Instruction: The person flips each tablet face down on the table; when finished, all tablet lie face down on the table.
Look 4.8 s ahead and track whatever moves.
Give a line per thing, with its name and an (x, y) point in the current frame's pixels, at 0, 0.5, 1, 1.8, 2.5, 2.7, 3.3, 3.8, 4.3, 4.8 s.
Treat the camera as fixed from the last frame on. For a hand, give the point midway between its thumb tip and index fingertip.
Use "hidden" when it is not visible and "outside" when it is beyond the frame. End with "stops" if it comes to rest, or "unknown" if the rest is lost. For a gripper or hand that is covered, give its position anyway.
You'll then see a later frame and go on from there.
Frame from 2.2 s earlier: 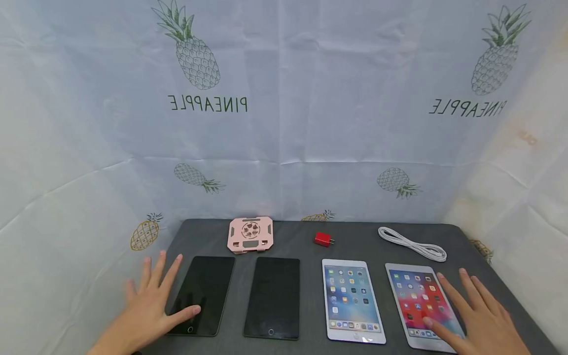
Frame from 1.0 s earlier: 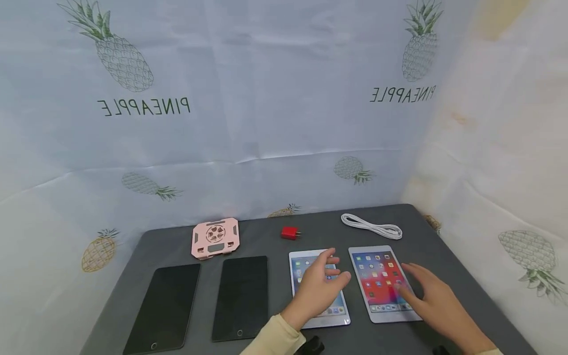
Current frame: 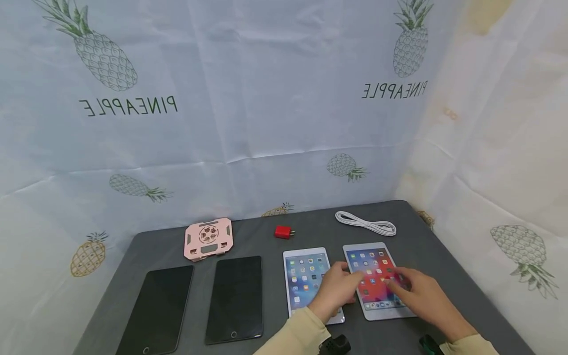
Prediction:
gold tablet with red wallpaper: (378, 279) (379, 280) (380, 279) (380, 279) (380, 280) (380, 278) (375, 276) (369, 274) stops
left hand: (358, 272) (362, 274) (362, 273) (371, 274) (366, 270) (364, 271) (364, 270) (361, 267) stops
right hand: (393, 280) (397, 282) (397, 276) (397, 278) (395, 279) (394, 279) (385, 280) (373, 278) (366, 278) (366, 275)

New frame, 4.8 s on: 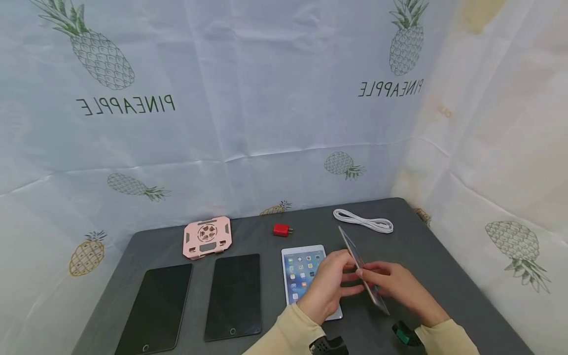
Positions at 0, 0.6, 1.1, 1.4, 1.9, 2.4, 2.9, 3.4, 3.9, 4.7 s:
gold tablet with red wallpaper: (364, 269) (366, 268) (374, 268) (379, 267) (386, 265) (390, 265) (392, 267) (387, 271) (382, 273) (377, 272)
left hand: (359, 260) (363, 264) (368, 272) (369, 274) (371, 276) (372, 274) (372, 275) (373, 277) (368, 276) (361, 274)
right hand: (363, 272) (368, 266) (376, 260) (384, 255) (397, 250) (405, 251) (413, 255) (411, 262) (405, 265) (396, 270)

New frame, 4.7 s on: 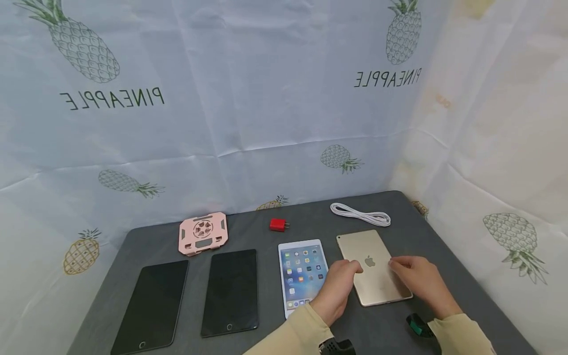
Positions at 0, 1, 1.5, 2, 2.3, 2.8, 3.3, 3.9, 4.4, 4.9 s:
left hand: (358, 268) (324, 265) (281, 271) (283, 276) (282, 275) (279, 273) (274, 267) (275, 263) (282, 257) (284, 256)
right hand: (393, 264) (371, 251) (322, 266) (318, 268) (317, 268) (314, 266) (307, 265) (296, 269) stops

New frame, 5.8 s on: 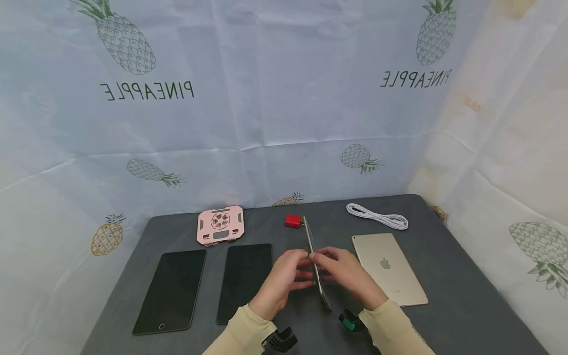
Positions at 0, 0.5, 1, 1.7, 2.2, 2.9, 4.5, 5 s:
right hand: (312, 257) (319, 255) (325, 252) (331, 253) (333, 260) (344, 262) (335, 268) (334, 268)

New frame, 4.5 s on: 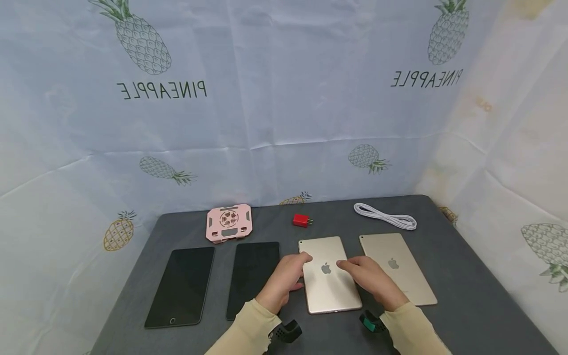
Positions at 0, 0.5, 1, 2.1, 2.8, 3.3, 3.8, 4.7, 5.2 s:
black tablet with gray back: (254, 279) (254, 279) (254, 279) (254, 279) (254, 279) (253, 279) (248, 276) stops
left hand: (308, 259) (307, 259) (306, 259) (227, 263) (230, 262) (228, 261) (221, 258) (225, 248) (230, 247)
right hand: (344, 267) (343, 267) (341, 268) (274, 265) (268, 268) (265, 269) (257, 268) (241, 268) (242, 267)

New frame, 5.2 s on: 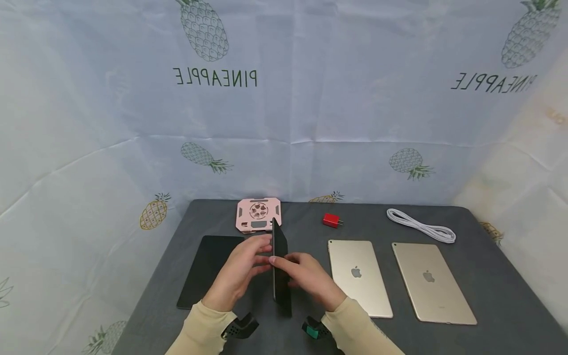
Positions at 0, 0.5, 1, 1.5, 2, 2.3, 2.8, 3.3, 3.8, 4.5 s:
black tablet with gray back: (280, 267) (282, 266) (287, 267) (290, 269) (293, 269) (296, 271) (289, 274) stops
left hand: (267, 240) (267, 247) (268, 253) (268, 253) (265, 256) stops
right hand: (276, 262) (278, 259) (284, 256) (292, 256) (298, 258) (301, 259) (304, 266) (312, 268) stops

